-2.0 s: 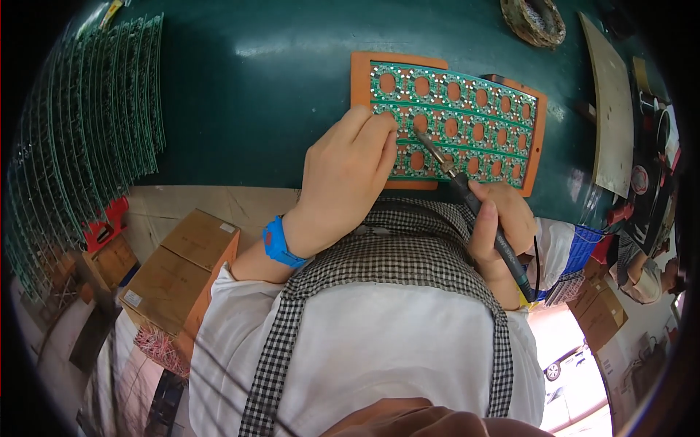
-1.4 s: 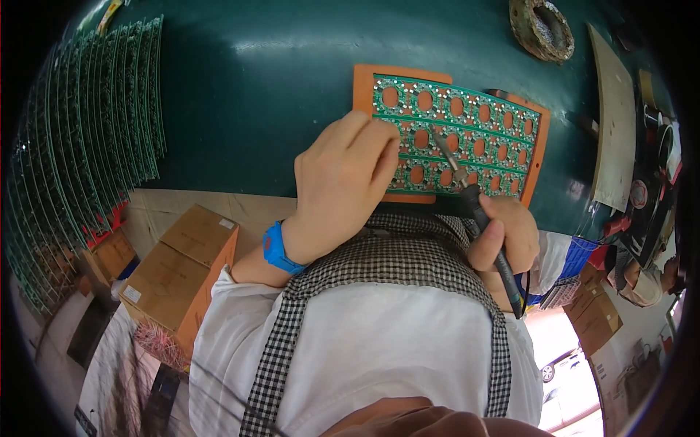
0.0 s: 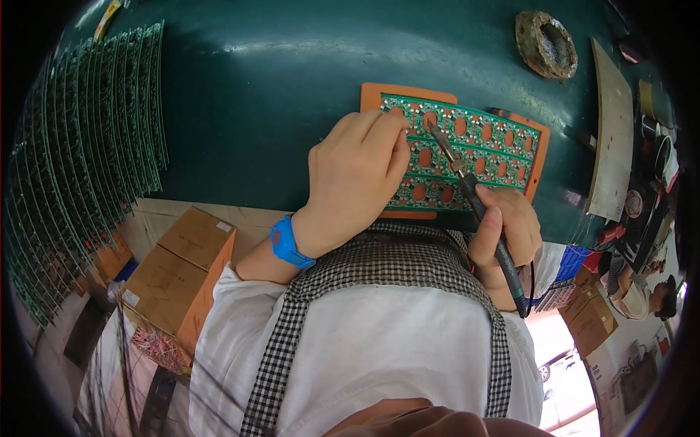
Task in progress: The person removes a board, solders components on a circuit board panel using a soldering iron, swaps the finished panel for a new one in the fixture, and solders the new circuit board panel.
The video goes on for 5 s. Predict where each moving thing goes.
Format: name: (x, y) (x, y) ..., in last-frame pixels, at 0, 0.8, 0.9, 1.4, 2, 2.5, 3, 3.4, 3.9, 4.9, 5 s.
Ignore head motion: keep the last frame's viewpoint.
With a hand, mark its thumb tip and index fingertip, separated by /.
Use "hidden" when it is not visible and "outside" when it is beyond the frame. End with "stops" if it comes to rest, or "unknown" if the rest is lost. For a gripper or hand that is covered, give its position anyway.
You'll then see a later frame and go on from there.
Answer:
soldering iron: (477, 204) (461, 203) (458, 201) (455, 233) (449, 228) (470, 216) (465, 206) (453, 239) (451, 229) (440, 258) (439, 259)
left hand: (399, 140)/(402, 129) (388, 130)/(392, 121) (388, 130)/(390, 121) (380, 162)/(384, 150) (381, 164)/(392, 152) (378, 165)/(385, 154) (382, 160)/(383, 152) (380, 158)/(382, 152) (382, 159)/(386, 153) (382, 191)/(386, 186) (381, 190)/(385, 185)
right hand: (488, 203)/(484, 188) (463, 194)/(461, 179) (462, 191)/(459, 177) (464, 230)/(460, 219) (457, 226)/(455, 212) (472, 208)/(471, 190) (462, 201)/(466, 184) (462, 238)/(459, 223) (457, 223)/(454, 209) (447, 255)/(444, 243) (447, 255)/(445, 244)

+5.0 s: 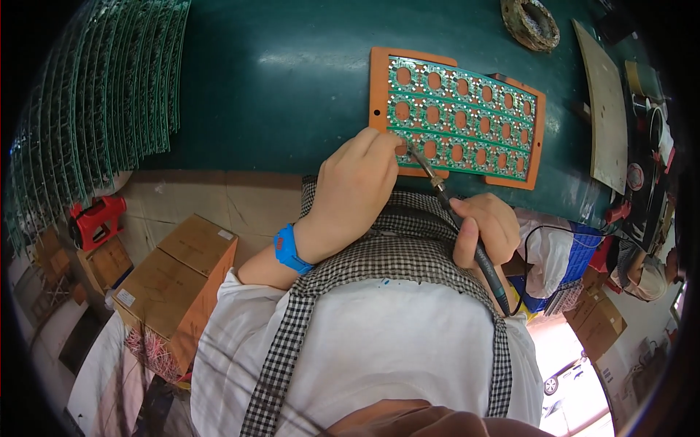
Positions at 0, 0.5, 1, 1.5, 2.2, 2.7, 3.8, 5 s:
soldering iron: (455, 219) (447, 223) (447, 221) (443, 223) (452, 190) (469, 162) (565, 139) hidden
green circuit board panel: (462, 118) (462, 118) (462, 118) (462, 118) (462, 118) (462, 118) (460, 124) (485, 121)
left hand: (390, 154)/(394, 147) (374, 160)/(377, 151) (368, 158)/(369, 149) (375, 161)/(379, 155) (377, 127)/(378, 118) (372, 97)/(370, 91) (390, 116)/(378, 120) (422, 119)/(410, 107)
right hand: (462, 213)/(459, 203) (453, 219)/(448, 208) (456, 214)/(451, 204) (449, 214)/(445, 205) (457, 181)/(452, 170) (471, 152)/(468, 142) (559, 122)/(565, 104) unknown

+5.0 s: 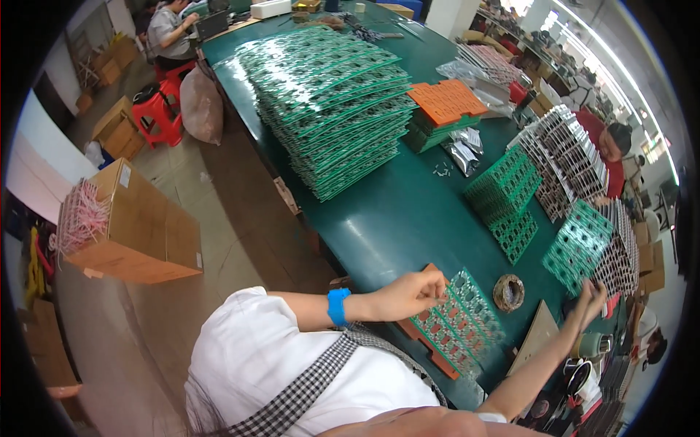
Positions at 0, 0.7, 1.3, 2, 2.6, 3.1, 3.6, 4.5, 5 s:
soldering iron: (591, 300) (569, 362) (527, 345) (487, 384) (483, 358) (504, 419) outside (497, 380) (502, 435)
green circuit board panel: (459, 321) (300, 32) (320, 71) hidden hidden hidden hidden hidden hidden
green circuit board panel: (577, 246) (546, 301) (470, 311) (449, 321) stops
flat beige board: (536, 341) (536, 341) (536, 341) (536, 341) (536, 341) (528, 366) (484, 359) (434, 330) (526, 375)
left hand: (437, 301)/(438, 293) (253, 41)/(242, 39) (239, 41)/(237, 43) (404, 310)/(413, 299) (401, 318)/(420, 307) (398, 272)/(409, 263) (413, 263)/(422, 266) (421, 267)/(420, 255) (421, 228)/(424, 235)
right hand: (587, 281)/(595, 279) (562, 346)/(574, 343) (505, 350)/(510, 347) (455, 379)/(470, 383) (461, 367)/(477, 364) (515, 405)/(510, 422) (506, 426)/(507, 433) (484, 377)/(489, 382) (512, 423)/(515, 432)

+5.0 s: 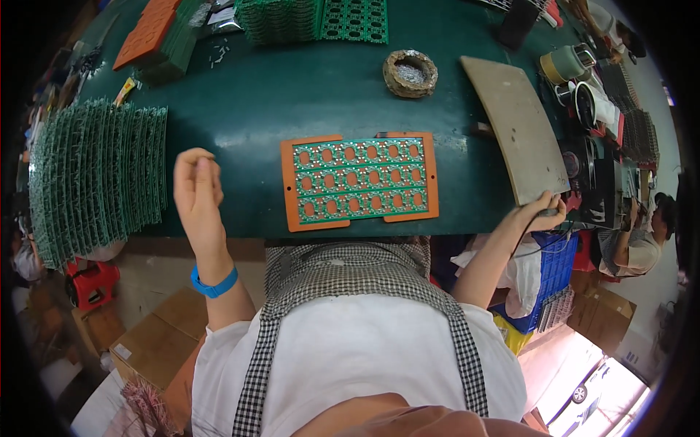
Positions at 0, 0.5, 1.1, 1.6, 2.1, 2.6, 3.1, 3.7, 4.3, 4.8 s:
soldering iron: (549, 212) (519, 216) (482, 198) (473, 192) (463, 193) (472, 194) (470, 194) (470, 194) (466, 194) (476, 204)
flat beige board: (518, 129) (509, 115) stops
left hand: (211, 158)/(222, 158) (120, 119)/(113, 109) (396, 153)/(397, 147) (401, 158)/(407, 146) (403, 170)/(407, 152) (410, 179)/(408, 164) (405, 187)/(408, 168) (407, 163)/(406, 153) stops
right hand: (548, 192)/(560, 199) (517, 224)/(520, 198) (476, 194)/(483, 184) (469, 182)/(468, 177) (458, 183)/(459, 178) (471, 184)/(469, 181) (464, 183)/(465, 179) (467, 184)/(467, 180) (458, 185)/(460, 178) (474, 197)/(472, 189)

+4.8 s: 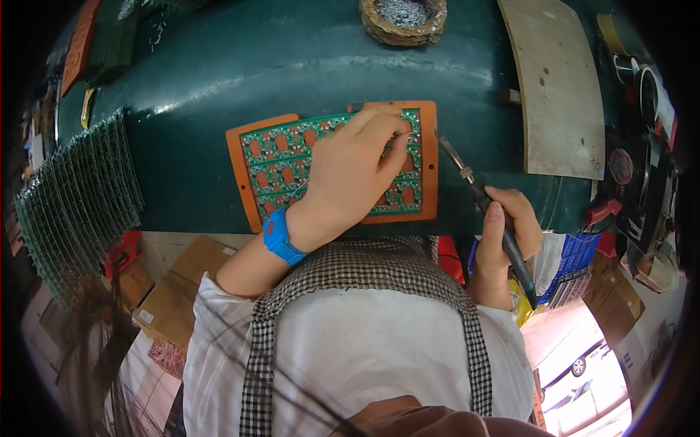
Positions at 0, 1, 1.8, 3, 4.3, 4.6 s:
soldering iron: (490, 213) (472, 230) (473, 258) (456, 262) (468, 204) (461, 208)
left hand: (401, 141)/(397, 134) (402, 170)/(402, 163) (398, 198)/(392, 190) (382, 207)/(386, 201) (383, 141)/(385, 133) (381, 146)/(384, 136)
right hand: (489, 202)/(490, 191) (462, 217)/(466, 206) (470, 242)/(473, 238) (448, 247)/(451, 241) (458, 190)/(460, 178) (455, 191)/(457, 182)

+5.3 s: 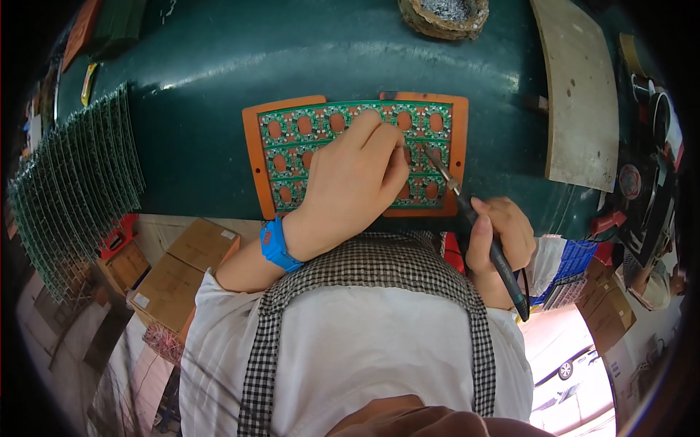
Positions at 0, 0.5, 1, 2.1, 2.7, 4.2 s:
soldering iron: (479, 226) (466, 234) (457, 253) (453, 235) (455, 233) (449, 197)
left hand: (395, 155)/(393, 148) (397, 171)/(396, 164) (394, 196)/(397, 190) (377, 167)/(379, 161) (379, 173)/(385, 164) (370, 132)/(368, 126)
right hand: (476, 205)/(477, 199) (464, 220)/(465, 215) (458, 246)/(460, 240) (452, 221)/(453, 212) (451, 218)/(454, 210) (439, 180)/(441, 168)

